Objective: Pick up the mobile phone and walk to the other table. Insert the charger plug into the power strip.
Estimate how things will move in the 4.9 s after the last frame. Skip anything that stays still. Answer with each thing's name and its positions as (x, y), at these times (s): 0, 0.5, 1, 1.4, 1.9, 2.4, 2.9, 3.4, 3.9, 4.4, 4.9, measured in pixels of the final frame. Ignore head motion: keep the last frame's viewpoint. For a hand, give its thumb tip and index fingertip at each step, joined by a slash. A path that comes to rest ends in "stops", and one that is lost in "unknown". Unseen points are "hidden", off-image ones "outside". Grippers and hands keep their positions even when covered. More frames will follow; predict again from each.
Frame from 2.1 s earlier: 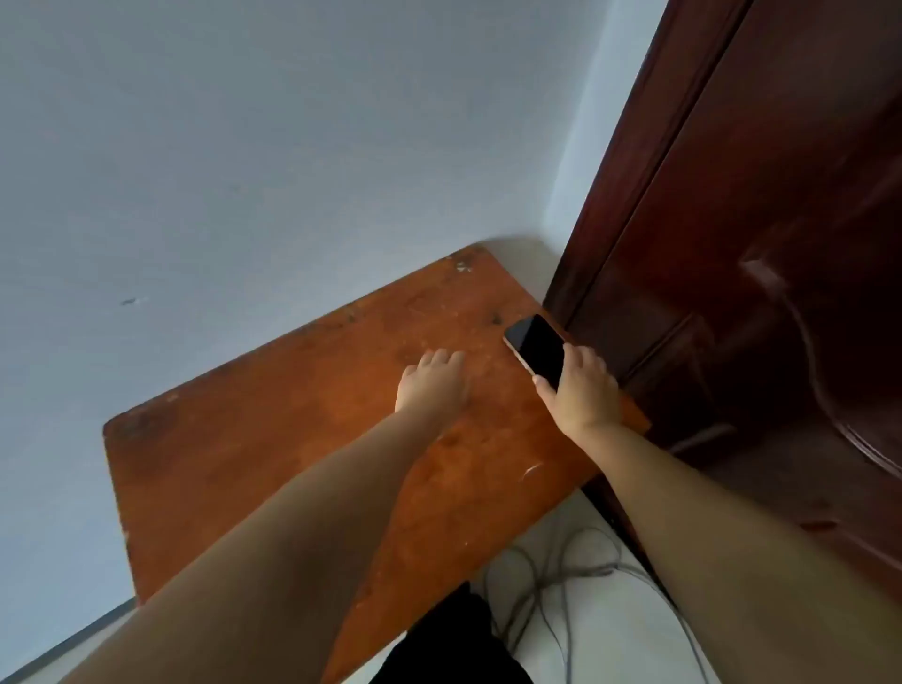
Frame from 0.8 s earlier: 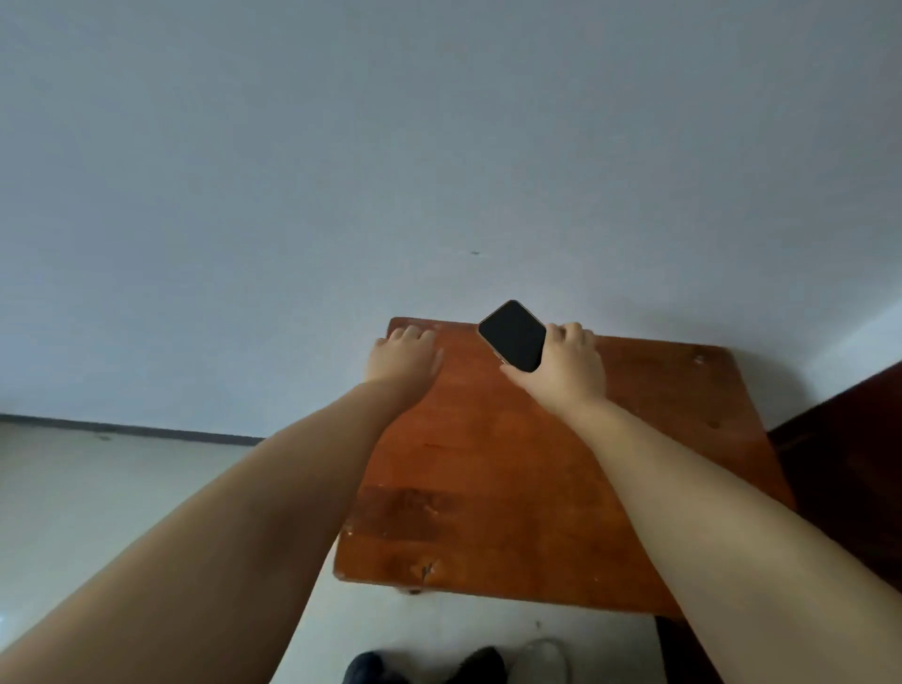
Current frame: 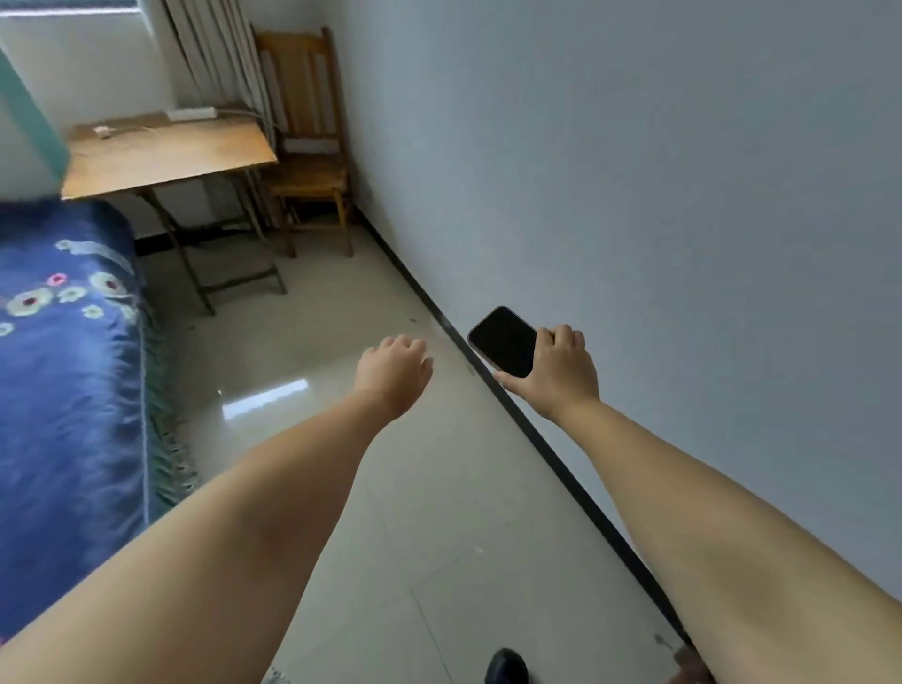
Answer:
black smartphone: (506, 343) (364, 217) (228, 158) (203, 114) (170, 74) (179, 80) (207, 116) (211, 127) stops
white charger with cable: (104, 131) (104, 131) (104, 131) (104, 131) (104, 131) (104, 131) (104, 131) (104, 131) (104, 131) (108, 139) (171, 102)
left hand: (428, 357)/(419, 350) (308, 241)/(301, 251) (186, 184)/(179, 192) (161, 134)/(157, 140) (129, 94)/(126, 100) (146, 93)/(146, 100) (179, 126)/(179, 129) (186, 141)/(185, 139) (136, 135)/(132, 133) (89, 157)/(90, 163) (126, 105)/(131, 108)
right hand: (495, 371)/(540, 347) (366, 242)/(394, 219) (237, 184)/(257, 164) (211, 136)/(231, 121) (177, 92)/(193, 83) (182, 94)/(201, 90) (205, 124)/(225, 124) (211, 138)/(228, 131) (146, 121)/(153, 112) (109, 137)/(110, 133) (169, 104)/(176, 101)

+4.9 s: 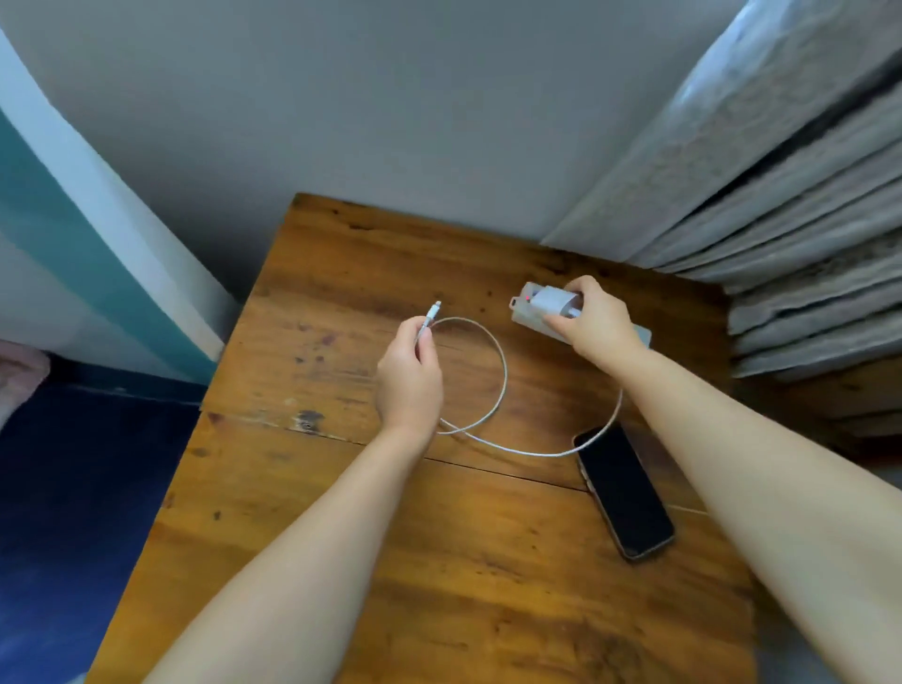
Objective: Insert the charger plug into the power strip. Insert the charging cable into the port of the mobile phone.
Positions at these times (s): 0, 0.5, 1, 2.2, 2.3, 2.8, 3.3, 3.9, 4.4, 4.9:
black smartphone: (623, 489) (623, 489) (623, 489) (623, 489) (630, 491) (552, 456) (439, 361) (443, 356) (427, 381) (399, 410)
white charger with cable: (554, 300) (603, 310) (588, 314) (584, 300) (583, 299) (588, 302) (602, 308) stops
left hand: (421, 330)/(431, 323) (452, 356)/(462, 351) (462, 360)/(467, 351) (587, 515)/(581, 489) (593, 514)/(587, 480) (538, 456)/(538, 438) (426, 368)/(426, 346) (433, 366)/(430, 340) (414, 384)/(424, 356) (343, 380)/(393, 369)
right hand: (545, 314)/(567, 289) (603, 326)/(604, 291) (590, 324)/(598, 310) (648, 474)/(653, 496) (649, 471)/(652, 497) (636, 414)/(616, 428) (489, 428)/(475, 451) (476, 429)/(454, 460) (485, 383)/(457, 383) (439, 409)/(415, 404)

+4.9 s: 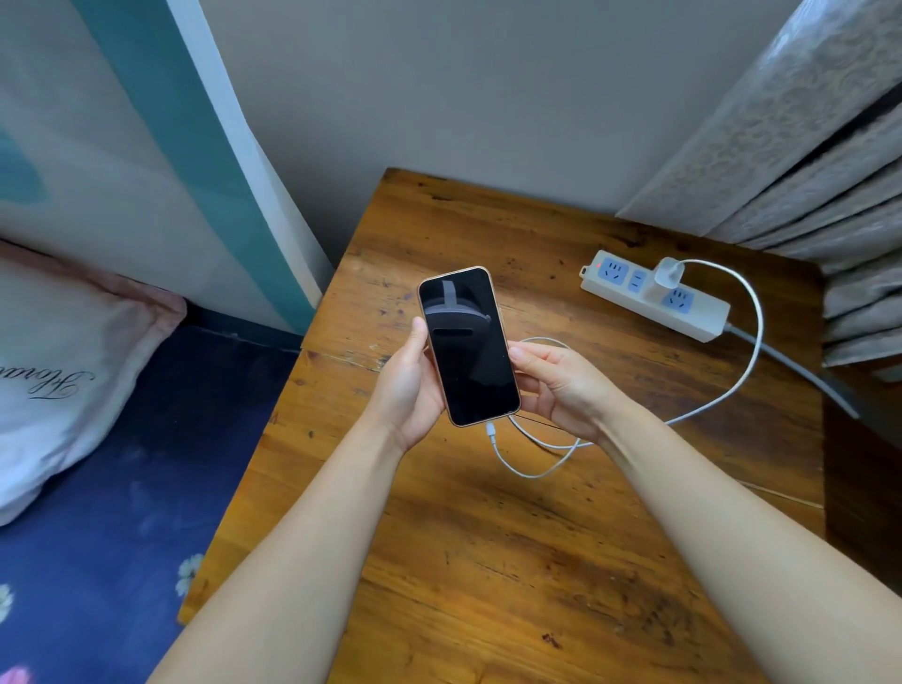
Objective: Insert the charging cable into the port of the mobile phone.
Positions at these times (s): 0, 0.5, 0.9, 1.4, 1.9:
black smartphone: (469, 346) (446, 342) (422, 345) (394, 345) (398, 348)
left hand: (422, 318)/(465, 312) (400, 318)/(442, 311) (372, 319)/(396, 317) (337, 293)/(361, 310) (342, 284)/(365, 302)
right hand: (504, 351)/(482, 346) (479, 345)/(458, 342) (454, 344)/(435, 346) (424, 339)/(413, 340) (445, 340)/(421, 333)

